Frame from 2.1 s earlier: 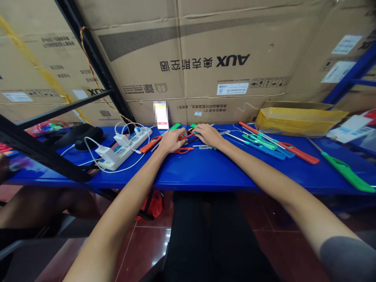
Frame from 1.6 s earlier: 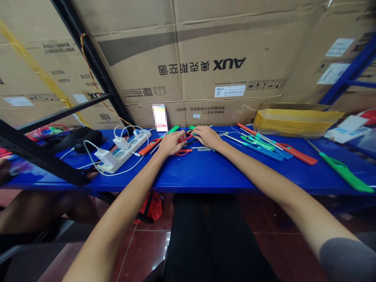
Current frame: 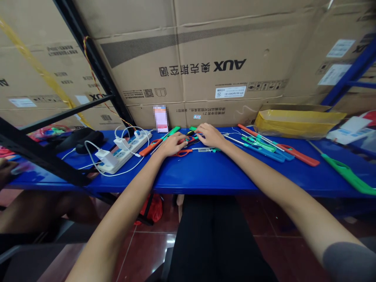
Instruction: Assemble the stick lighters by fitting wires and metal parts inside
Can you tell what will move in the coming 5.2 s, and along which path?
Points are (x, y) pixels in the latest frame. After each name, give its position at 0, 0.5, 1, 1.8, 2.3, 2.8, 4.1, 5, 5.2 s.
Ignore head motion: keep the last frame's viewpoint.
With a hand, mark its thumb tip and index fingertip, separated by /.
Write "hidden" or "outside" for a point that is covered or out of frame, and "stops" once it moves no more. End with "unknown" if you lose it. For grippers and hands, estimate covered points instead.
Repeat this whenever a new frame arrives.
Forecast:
left hand: (187, 142)/(190, 141) (165, 121)/(166, 120) (191, 140)/(190, 141) (187, 139)/(188, 139) (182, 139)/(181, 138) (185, 138)/(185, 139) stops
right hand: (198, 134)/(194, 135) (195, 136)/(193, 138) (199, 138)/(195, 137) (211, 130)/(204, 130) (204, 136)/(201, 135) (196, 142)/(194, 144) (186, 158)/(186, 159) (188, 157)/(186, 160) (189, 155)/(187, 158)

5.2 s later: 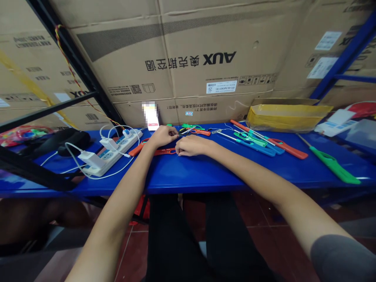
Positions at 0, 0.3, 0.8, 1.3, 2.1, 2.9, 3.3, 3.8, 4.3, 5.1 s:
left hand: (177, 137)/(178, 137) (176, 137)/(178, 138) (176, 137)/(178, 138) (177, 136)/(177, 137) (179, 137)/(179, 137) (185, 142)/(187, 144) (186, 142)/(187, 143) (186, 143)/(187, 144) (184, 131)/(182, 133) (177, 135)/(179, 135)
right hand: (181, 153)/(179, 157) (181, 151)/(180, 154) (181, 148)/(180, 151) (187, 142)/(185, 145) (194, 140)/(192, 141) (199, 141)/(194, 141) (200, 139)/(195, 138) stops

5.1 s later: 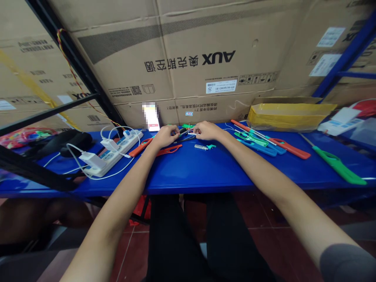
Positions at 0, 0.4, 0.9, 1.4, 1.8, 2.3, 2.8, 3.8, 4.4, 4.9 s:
black and yellow screwdriver: (183, 132) (183, 132) (183, 132) (181, 134) (172, 130) (165, 112) (167, 117) (165, 115) (165, 115) (164, 123)
left hand: (177, 134)/(179, 135) (178, 134)/(180, 134) (177, 136)/(177, 138) (176, 137)/(176, 137) (176, 133)/(177, 131) (170, 118)/(168, 118) (174, 123)/(168, 124) (176, 119)/(172, 118) (176, 119)/(172, 119) (176, 124)/(172, 123)
right hand: (199, 137)/(194, 136) (198, 137)/(194, 137) (198, 137)/(194, 137) (198, 137)/(194, 138) (197, 138)/(194, 139) (196, 138)/(195, 139) (196, 138)/(195, 140) (186, 134)/(186, 132) (189, 128)/(186, 130) (190, 124)/(190, 123)

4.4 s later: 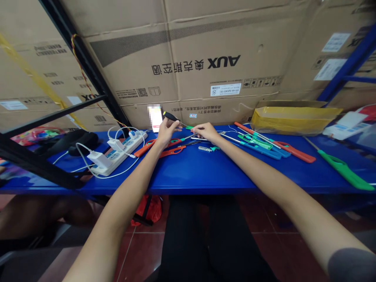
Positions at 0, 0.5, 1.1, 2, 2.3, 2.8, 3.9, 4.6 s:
black and yellow screwdriver: (170, 117) (169, 125) (170, 126) (169, 125) (169, 126) (172, 126) (170, 128) (175, 132)
left hand: (181, 121)/(177, 121) (180, 126)/(177, 125) (181, 126)/(178, 126) (181, 126)/(178, 126) (181, 126)/(178, 126) (184, 131)/(181, 126) (181, 131)/(179, 128) (177, 130)/(177, 133)
right hand: (193, 130)/(190, 132) (194, 126)/(194, 126) (193, 125)/(194, 125) (193, 124)/(195, 125) (194, 124)/(195, 125) (195, 125)/(196, 124) (193, 129)/(194, 127) (193, 131)/(195, 130)

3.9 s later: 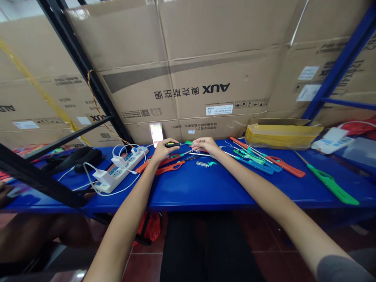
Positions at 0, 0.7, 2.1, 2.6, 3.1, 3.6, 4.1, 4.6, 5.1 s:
black and yellow screwdriver: (171, 144) (175, 148) (173, 150) (173, 151) stops
left hand: (181, 147)/(178, 144) (177, 146)/(177, 148) (179, 150)/(179, 149) (181, 150)/(181, 152) (180, 149)/(181, 153) (180, 149)/(181, 152) stops

